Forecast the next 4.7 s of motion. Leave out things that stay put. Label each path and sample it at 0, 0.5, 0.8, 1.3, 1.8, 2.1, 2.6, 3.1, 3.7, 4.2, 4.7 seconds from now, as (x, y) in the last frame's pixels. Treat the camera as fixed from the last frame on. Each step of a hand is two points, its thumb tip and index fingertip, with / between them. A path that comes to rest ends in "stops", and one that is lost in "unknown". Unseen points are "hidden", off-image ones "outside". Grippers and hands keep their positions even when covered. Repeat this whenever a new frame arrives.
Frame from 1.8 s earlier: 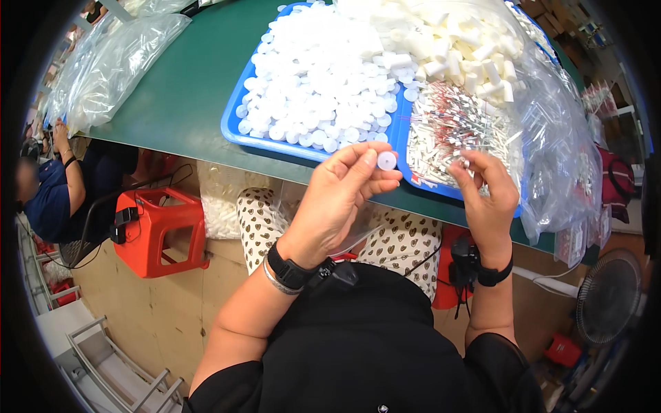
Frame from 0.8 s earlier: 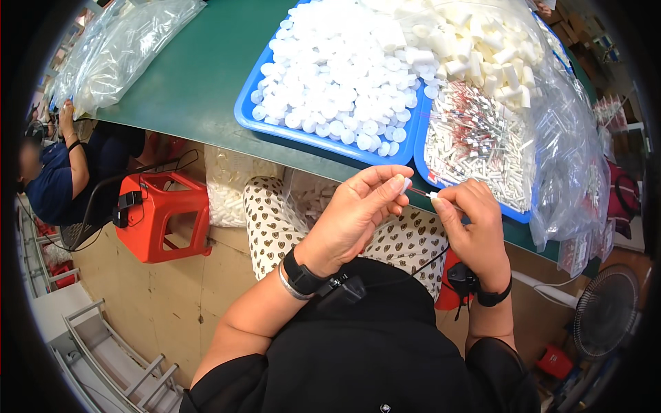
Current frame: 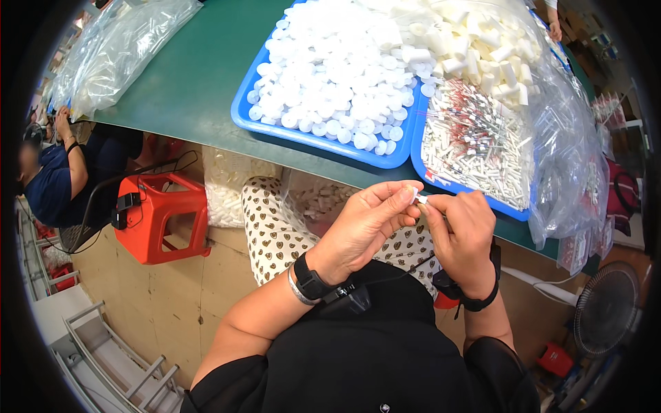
round translucent white cap: (413, 193) (414, 195) (402, 188) (401, 179) (406, 182) (412, 190) (397, 178) (402, 188) (414, 210) (411, 209) (394, 205)
small component with red wires: (421, 199) (419, 198) (410, 202) (415, 189) (418, 188) (418, 195) (405, 186) (408, 197) (415, 222) (414, 218) hidden
thin white sleeve: hidden hidden hidden (451, 201) (434, 200) (423, 202) (418, 194) (418, 211) (419, 237) (421, 234) hidden
white cylindrical housing: hidden hidden hidden hidden hidden hidden hidden (528, 91) (431, 220) (413, 230) (412, 218)
left hand: (405, 190)/(419, 186) (406, 192)/(420, 191) (392, 181)/(404, 182) (390, 174)/(403, 167) (399, 179)/(410, 169) (403, 185)/(417, 179) (391, 176)/(406, 171) (391, 179)/(410, 178) (410, 209)/(423, 205) (405, 202)/(417, 200) (407, 213)/(411, 201)
right hand: (429, 208)/(433, 206) (418, 207)/(419, 209) (474, 180)/(477, 174) (459, 200)/(463, 198) (439, 204)/(441, 202) (428, 201)/(420, 205) (482, 143)/(482, 134) (526, 95)/(529, 84) (440, 208)/(422, 207) (423, 222)/(421, 214) (517, 162)/(511, 147)

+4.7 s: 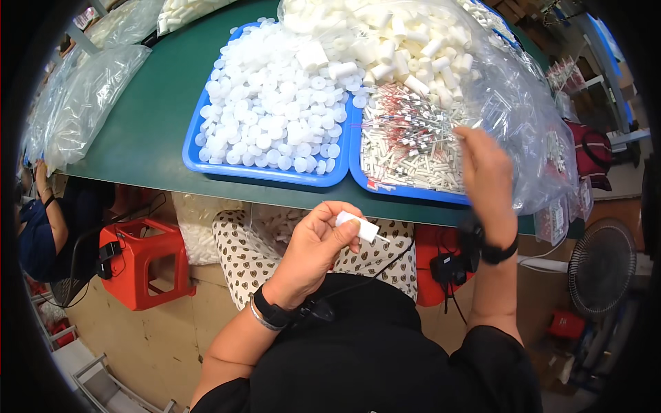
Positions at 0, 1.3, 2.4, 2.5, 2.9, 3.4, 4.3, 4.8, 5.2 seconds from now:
round translucent white cap: (342, 219) (329, 222) (335, 231) (335, 230) (333, 223) (323, 217) hidden hidden hidden
white cylindrical housing: (362, 228) (345, 218) (348, 229) (345, 231) (342, 225) (335, 225) (318, 235) hidden hidden
left hand: (355, 225)/(359, 212) (348, 217)/(348, 207) (334, 211)/(362, 194) (330, 209)/(357, 193) (321, 205)/(353, 190) (302, 205)/(343, 191) (297, 219)/(329, 217) (285, 205)/(284, 195) (330, 157)/(330, 148)
right hand: (463, 151)/(455, 138) (370, 226)/(372, 204) (347, 233)/(348, 218) (343, 235)/(344, 218) (343, 231)/(344, 212) (329, 233)/(330, 214) (313, 244)/(315, 232) (400, 183)/(404, 175) (411, 177)/(415, 172)

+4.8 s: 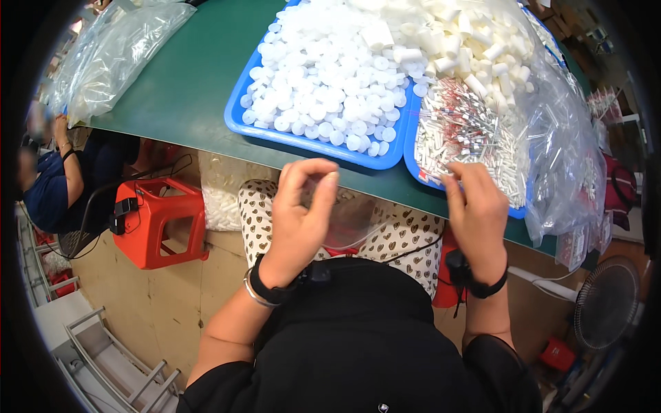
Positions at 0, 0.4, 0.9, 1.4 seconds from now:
round translucent white cap: hidden hidden (406, 149) (392, 186)
small component with red wires: hidden (452, 167) (461, 175) (425, 199)
left hand: (331, 181)/(331, 171) (382, 140)/(383, 130) (406, 158)/(401, 148) (375, 178)/(396, 173)
right hand: (448, 179)/(454, 171) (458, 174)/(462, 170) (458, 184)/(469, 177) (436, 207)/(440, 201)

